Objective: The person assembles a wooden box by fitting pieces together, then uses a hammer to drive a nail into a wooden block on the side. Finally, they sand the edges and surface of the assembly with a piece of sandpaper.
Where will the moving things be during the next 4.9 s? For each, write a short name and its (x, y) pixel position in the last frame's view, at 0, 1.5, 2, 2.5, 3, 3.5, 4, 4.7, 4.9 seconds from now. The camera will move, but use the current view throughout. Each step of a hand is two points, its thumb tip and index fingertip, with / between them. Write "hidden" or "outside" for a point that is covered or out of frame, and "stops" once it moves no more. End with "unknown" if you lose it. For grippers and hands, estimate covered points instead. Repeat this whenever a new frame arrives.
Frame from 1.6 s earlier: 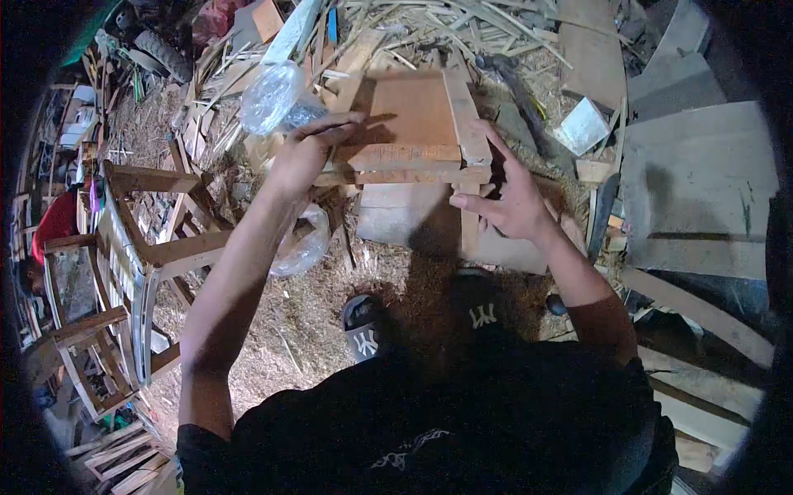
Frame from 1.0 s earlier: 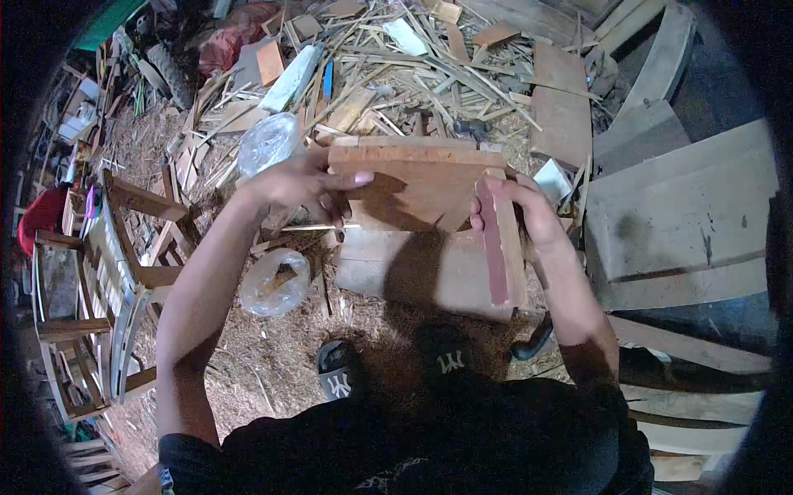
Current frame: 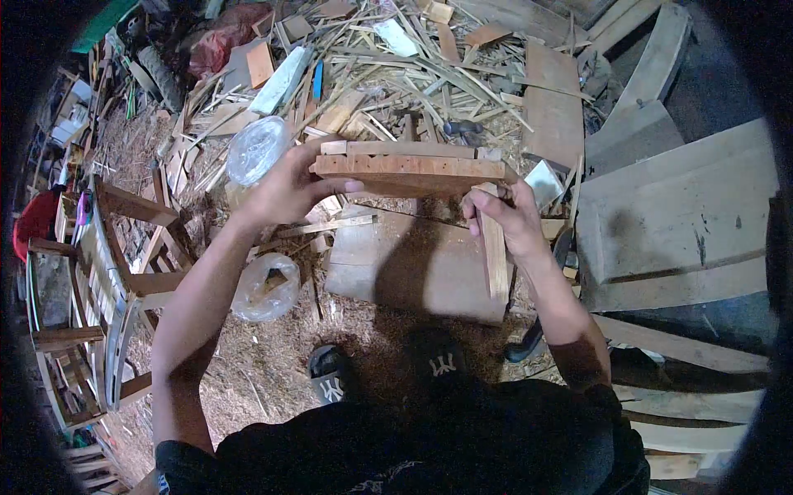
wooden box panel with frame strips: (411, 170) (383, 165) (378, 166) (392, 200) (380, 216) stops
wooden sanding block with red sandpaper: (493, 245) (456, 268) stops
clear plastic bag of nails: (260, 151) (260, 151) (260, 151) (260, 151) (260, 151) (260, 151) (263, 157) (278, 161) (277, 167)
left hand: (357, 183)/(354, 148) (331, 189)/(331, 164) (324, 188)/(325, 167) (332, 231)/(352, 198) (269, 236)/(270, 220) (263, 285)/(265, 273) (227, 157)/(226, 167) (251, 168)/(243, 166) (252, 169)/(243, 166)
right hand: (473, 193)/(470, 170) (413, 192)/(424, 137) (402, 193)/(409, 141) (444, 256)/(431, 219) (443, 256)/(439, 221) (436, 243)/(433, 221) (249, 159)/(238, 156) (265, 170)/(270, 172) (274, 165)/(278, 165)

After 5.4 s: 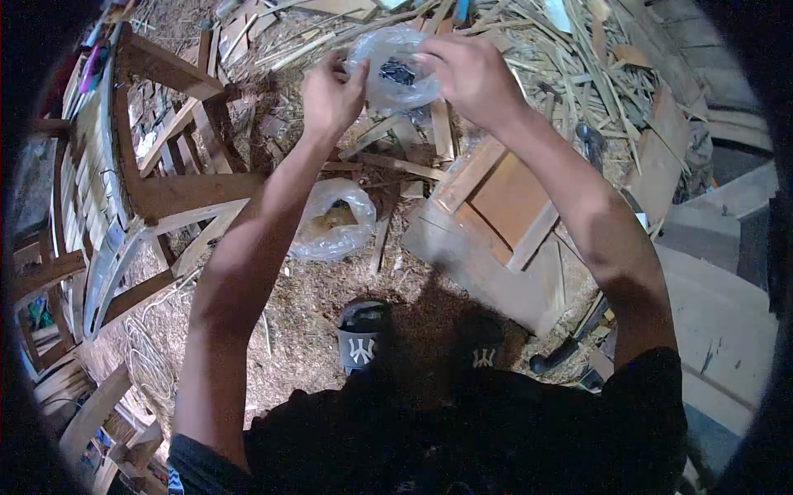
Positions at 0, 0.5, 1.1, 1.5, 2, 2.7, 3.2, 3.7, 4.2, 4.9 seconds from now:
wooden box panel with frame strips: (506, 200) (506, 200) (525, 190) (519, 190) (520, 183) (521, 190) (537, 176) (539, 170) (537, 161) (479, 180)
wooden sanding block with red sandpaper: (559, 290) (559, 290) (559, 290) hidden hidden (569, 278) (578, 287) (591, 292) (590, 261) (609, 261)
small dark nail: hidden hidden hidden (566, 266) (546, 268) hidden hidden hidden hidden hidden
left hand: (368, 59)/(346, 59) (454, 189)/(449, 163) (466, 170)/(463, 175) (457, 167)/(460, 176) (458, 157)/(463, 166) (459, 167)/(465, 171) (462, 160)/(471, 165) (460, 160)/(464, 163) (456, 157)/(462, 163) (419, 198)/(427, 195)
right hand: (429, 54)/(428, 53) (551, 258)/(548, 250) (577, 264)/(576, 245) (567, 270)/(566, 261) (558, 264)/(557, 254) (552, 264)/(573, 252) (537, 265)/(551, 259) (536, 256)/(551, 231) (558, 226)/(568, 213) (517, 236)/(516, 233)

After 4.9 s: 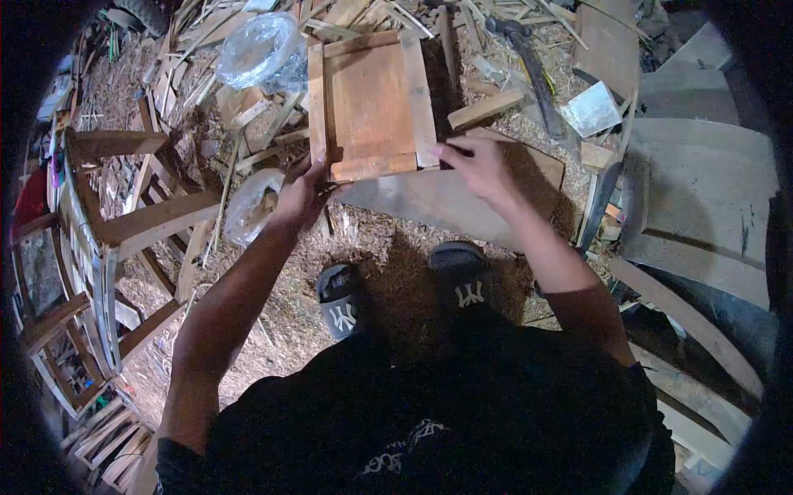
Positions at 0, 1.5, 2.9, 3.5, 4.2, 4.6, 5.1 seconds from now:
wooden box panel with frame strips: (370, 108) (355, 100) (399, 107) stops
left hand: (322, 149)/(336, 145) (309, 150)/(320, 144) (358, 156)/(343, 135) (358, 157)/(342, 136) (415, 165)/(418, 142) (441, 173)/(444, 154) (441, 174)/(447, 152)
right hand: (435, 144)/(444, 146) (409, 100)/(419, 92) (467, 167)/(471, 163) (462, 166)/(465, 161) (466, 174)/(465, 167) (468, 168)/(463, 155) (474, 166)/(468, 157)

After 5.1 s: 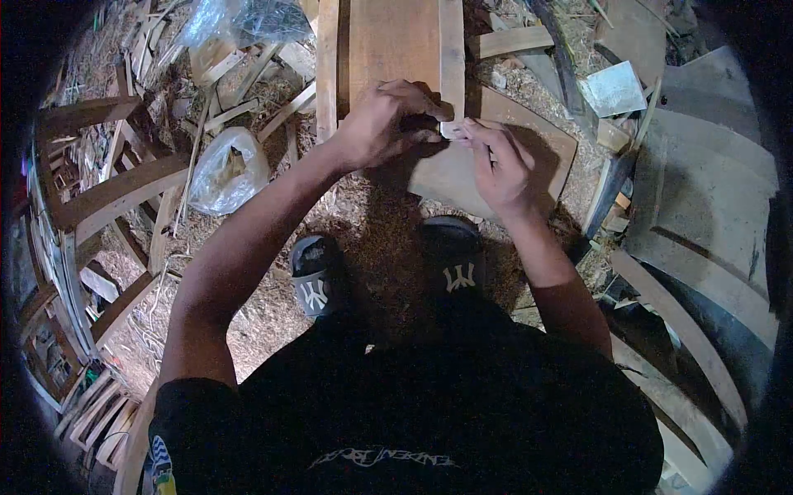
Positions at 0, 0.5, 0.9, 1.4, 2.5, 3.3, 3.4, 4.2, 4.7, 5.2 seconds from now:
ball-peen hammer: (559, 43) (559, 43) (559, 43) (559, 43) (561, 40) (537, 188) (519, 179) (507, 176) (511, 172) (537, 187)
left hand: (436, 137)/(445, 111) (435, 137)/(444, 112) (435, 136)/(445, 112) (441, 136)/(451, 117) (459, 135)/(442, 128) (454, 136)/(446, 126) (453, 135)/(445, 125) (442, 135)/(439, 125) stops
right hand: (478, 131)/(471, 120) (475, 132)/(471, 121) (472, 133)/(467, 121) (470, 136)/(463, 122) (559, 35)/(564, 47) (542, 256)/(557, 221) (528, 245)/(539, 206) (523, 243)/(534, 201) (524, 239)/(538, 198) (528, 252)/(544, 210)

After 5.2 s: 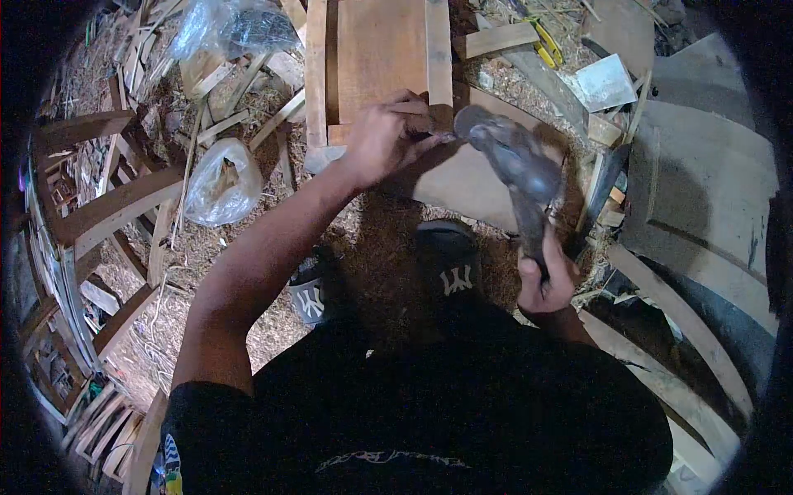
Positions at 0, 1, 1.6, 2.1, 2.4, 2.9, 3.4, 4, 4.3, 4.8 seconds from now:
ball-peen hammer: (523, 186) (506, 193) (500, 187) (543, 196) (510, 190) (524, 175) (512, 176) (449, 197) (449, 194) (435, 221)
left hand: (432, 141)/(425, 128) (434, 139)/(437, 122) (433, 137)/(432, 122) (436, 141)/(434, 125) (431, 142)/(431, 126) (441, 136)/(440, 124) (446, 139)/(444, 122) (402, 145)/(411, 120) (401, 142)/(412, 117) (412, 140)/(419, 117)
right hand: (521, 251)/(535, 208) (513, 250)/(527, 209) (510, 251)/(518, 210) (518, 247)/(529, 207) (519, 249)/(528, 211) (529, 241)/(537, 208) (517, 239)/(525, 205) (498, 239)/(491, 208) (498, 234)/(490, 204) (495, 243)/(488, 219)

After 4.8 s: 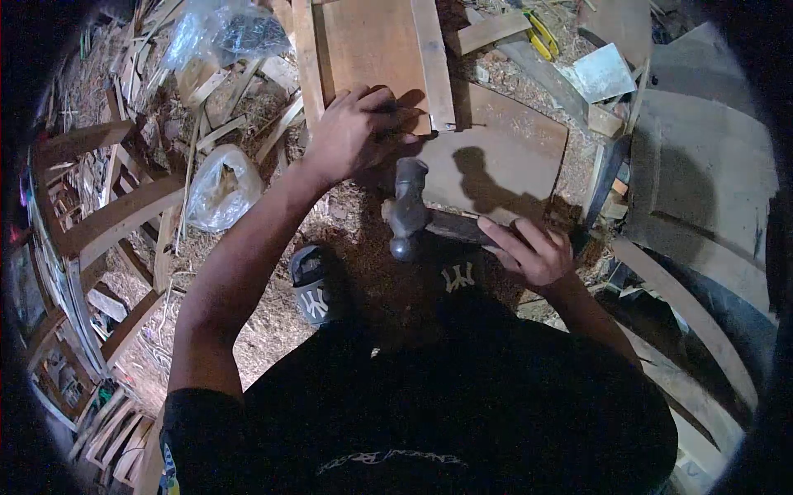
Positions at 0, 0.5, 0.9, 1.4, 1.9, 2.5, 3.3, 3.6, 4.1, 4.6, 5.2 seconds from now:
wooden box panel with frame strips: (373, 58) (373, 55) (371, 57) (370, 59) (371, 58) (370, 60) (375, 55) (370, 38) (368, 56) stops
ball-peen hammer: (431, 220) (450, 215) (561, 194) (550, 215) (578, 211) (483, 164) (542, 159) (564, 161) (517, 172) (506, 168) (493, 157)
left hand: (407, 139)/(413, 115) (415, 136)/(424, 105) (412, 133)/(420, 109) (410, 136)/(419, 111) (410, 138)/(419, 112) (409, 136)/(419, 110) (406, 127)/(422, 94) (405, 101)/(409, 67) (393, 139)/(418, 109) stops
right hand: (494, 239)/(486, 216) (491, 256)/(492, 221) (545, 251)/(559, 198) (526, 247)/(535, 204) (546, 253)/(548, 223) (515, 231)/(518, 194) (546, 226)/(553, 189) (561, 225)/(567, 192) (535, 232)/(541, 194) (518, 223)/(526, 184) (516, 216)/(520, 177)

